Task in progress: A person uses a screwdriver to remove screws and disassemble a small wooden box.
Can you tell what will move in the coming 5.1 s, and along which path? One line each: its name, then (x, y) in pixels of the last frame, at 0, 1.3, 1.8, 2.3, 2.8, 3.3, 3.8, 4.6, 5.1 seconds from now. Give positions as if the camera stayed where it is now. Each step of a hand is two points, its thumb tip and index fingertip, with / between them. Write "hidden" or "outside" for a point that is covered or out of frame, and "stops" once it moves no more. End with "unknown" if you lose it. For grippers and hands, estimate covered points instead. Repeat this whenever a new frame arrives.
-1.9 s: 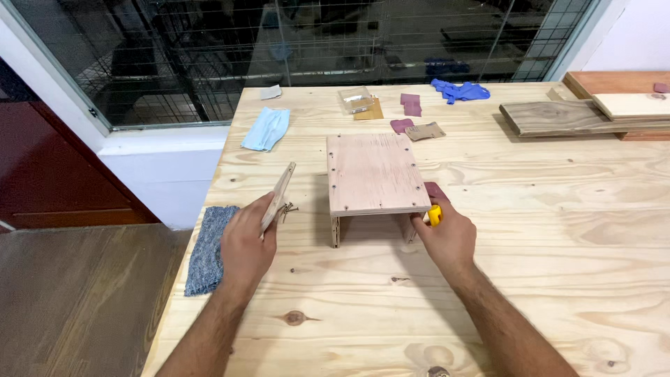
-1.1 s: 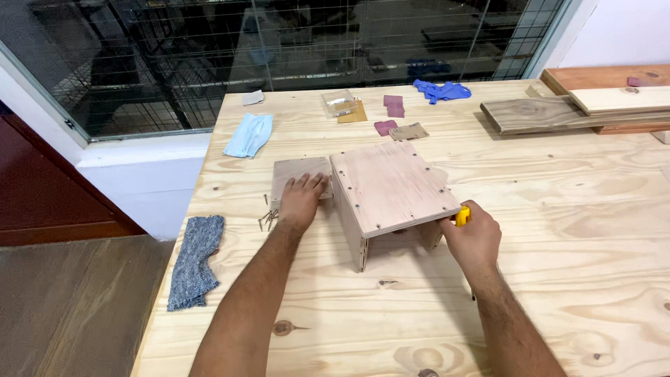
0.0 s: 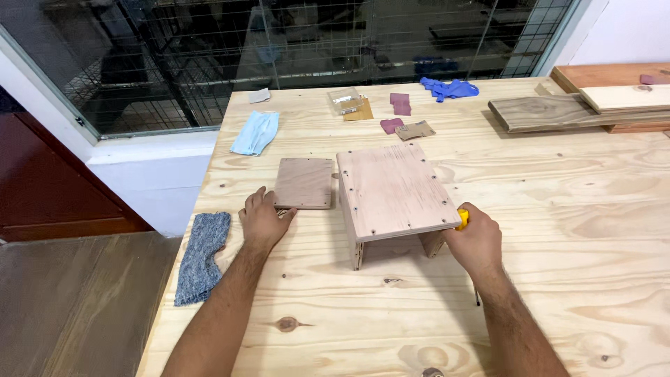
small wooden box: (394, 201) (395, 200) (395, 200) (390, 197) (365, 195) (369, 204) (362, 215) (360, 208) (361, 198)
square plywood panel: (305, 183) (312, 177) (291, 179) (284, 178) stops
yellow screwdriver: (462, 219) (461, 219) (462, 219) (452, 219) (427, 230) (447, 218) (448, 230) (432, 223) (494, 188)
left hand: (295, 212)/(272, 193) (318, 206)/(315, 184) (295, 202)/(297, 189) (340, 232)/(331, 196) (322, 234)/(311, 206) (314, 199)/(308, 186) (318, 195)/(316, 189) (378, 278)/(308, 210) (343, 232)/(328, 199)
right hand: (445, 227)/(454, 227) (445, 227)/(453, 222) (446, 228)/(453, 223) (434, 230)/(445, 224) (404, 242)/(421, 233) (418, 221)/(433, 198) (423, 243)/(424, 229) (396, 238)/(423, 212) (526, 152)/(520, 151)

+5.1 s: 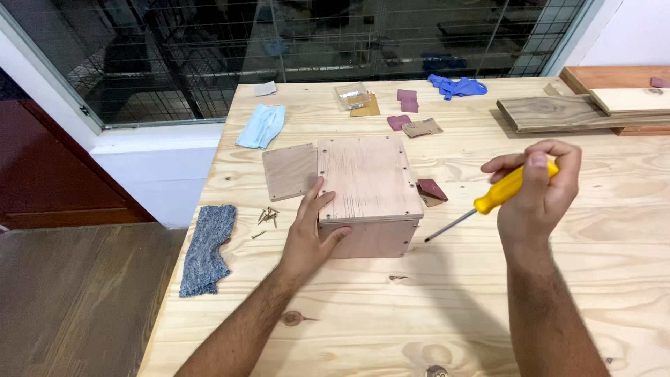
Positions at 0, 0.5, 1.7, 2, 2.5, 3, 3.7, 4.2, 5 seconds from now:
yellow screwdriver: (505, 188) (441, 150) (432, 141) (444, 149) (426, 145) (429, 146) (431, 148) (426, 141) (438, 144)
left hand: (348, 229)/(334, 195) (349, 227)/(333, 192) (424, 170)/(432, 164) (429, 172)/(443, 161) (433, 172)/(420, 170) (420, 168)/(429, 158) (428, 179)/(414, 175) (430, 177)/(412, 167) (442, 182)/(427, 158)
right hand: (540, 153)/(533, 152) (453, 109)/(449, 112) (407, 143)/(419, 95) (431, 154)/(428, 100) (420, 143)/(412, 105) (423, 144)/(415, 110) (435, 144)/(427, 115) (403, 156)/(437, 101) (417, 145)/(453, 117)

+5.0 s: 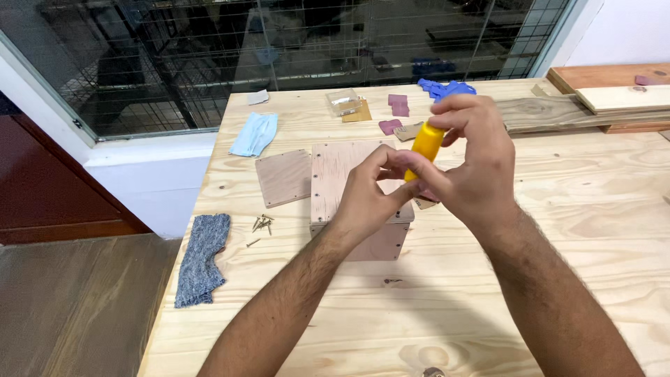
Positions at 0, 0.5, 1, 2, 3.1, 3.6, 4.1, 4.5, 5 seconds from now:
small wooden box: (357, 197) (357, 197) (357, 197) (357, 197) (357, 197) (357, 197) (347, 207) (354, 204) (352, 204)
yellow screwdriver: (423, 149) (422, 146) (421, 147) (363, 151) (328, 156) (307, 165) (313, 153) (325, 134) (308, 156)
left hand: (428, 186)/(413, 162) (420, 181)/(409, 163) (396, 217)/(397, 208) (266, 235)/(263, 230) (324, 177)/(338, 168) (319, 184)/(314, 176) (341, 236)/(325, 188) (346, 231)/(333, 192) (340, 233)/(333, 190)
right hand: (401, 150)/(435, 122) (408, 140)/(436, 117) (411, 143)/(422, 112) (367, 147)/(372, 109) (304, 151)/(317, 126) (289, 156)/(284, 138) (289, 145)/(303, 123) (312, 126)/(313, 116) (285, 121)/(309, 134)

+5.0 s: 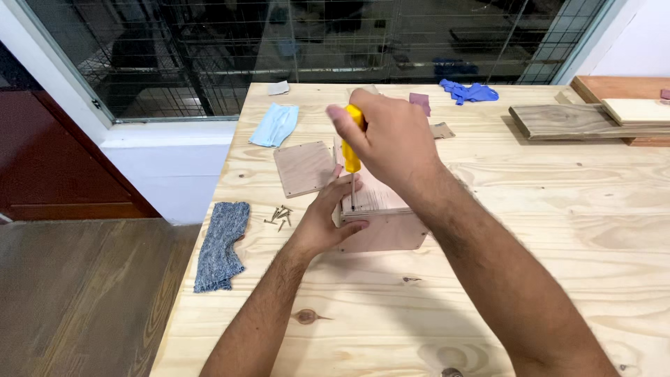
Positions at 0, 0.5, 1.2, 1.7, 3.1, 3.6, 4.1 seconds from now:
yellow screwdriver: (351, 147) (378, 151) (365, 149) (364, 150) (370, 144) (354, 141) (378, 144)
right hand: (333, 109)/(352, 124) (366, 125)/(390, 123) (350, 147)/(350, 135) (349, 148)/(351, 142) (362, 98)/(364, 131) (351, 99)/(334, 116) (396, 93)/(372, 131)

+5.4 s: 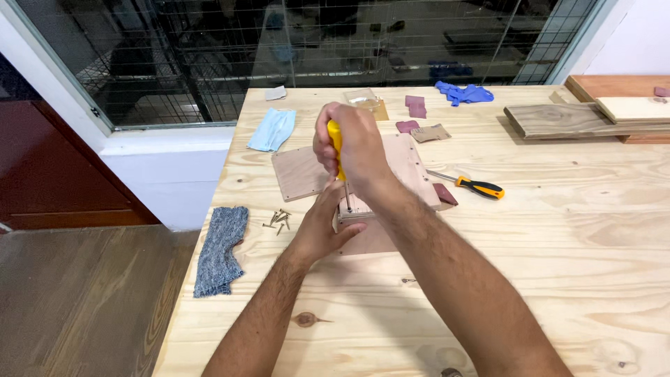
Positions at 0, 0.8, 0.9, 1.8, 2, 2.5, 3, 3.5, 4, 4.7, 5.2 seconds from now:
yellow screwdriver: (337, 147) (354, 144) (353, 145) (348, 144) (348, 146) (346, 138) (348, 143) (347, 143) (355, 146) (356, 143) (378, 129)
left hand: (366, 227)/(355, 189) (343, 190)/(363, 176) (339, 169)/(362, 156) (356, 162)/(361, 157) (356, 167)/(343, 170) (357, 166)/(342, 163) (359, 174)/(348, 162) (355, 162)/(351, 158) (351, 160)/(368, 153) (362, 168)/(360, 154) (355, 214)/(356, 193)
right hand: (331, 107)/(323, 138) (369, 100)/(336, 133) (368, 97)/(334, 132) (342, 125)/(325, 102) (336, 138)/(331, 111) (332, 143)/(337, 102) (334, 146)/(330, 108) (339, 134)/(333, 109) (350, 132)/(353, 115) (346, 142)/(349, 110) (364, 149)/(383, 105)

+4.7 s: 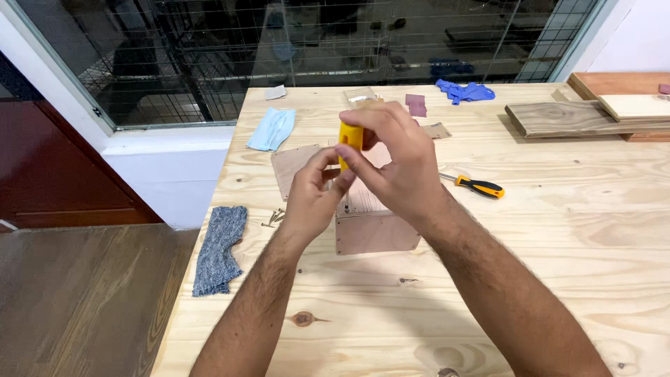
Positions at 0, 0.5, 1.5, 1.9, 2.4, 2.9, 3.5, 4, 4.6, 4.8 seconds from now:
yellow screwdriver: (350, 145) (372, 130) (438, 219) (423, 243) (473, 237) hidden hidden hidden hidden hidden
black and orange screwdriver: (477, 186) (477, 186) (477, 186) (477, 186) (477, 186) (478, 187) (514, 172) (472, 141) (474, 137) (433, 164)
left hand: (357, 169)/(356, 155) (351, 215)/(352, 193) (299, 230)/(291, 227) (337, 226)/(328, 205) (342, 242)/(326, 200) (341, 242)/(326, 201) (341, 242)/(326, 202) (343, 237)/(327, 200) (316, 217)/(317, 196) (338, 238)/(313, 217)
right hand: (339, 144)/(341, 111) (358, 150)/(377, 106) (442, 199)/(426, 207) (426, 221)/(413, 226) (472, 248)/(483, 237) (486, 202)/(498, 178) (528, 157)/(533, 155) (453, 118)/(468, 121) (456, 137)/(465, 119) (419, 165)/(412, 131)

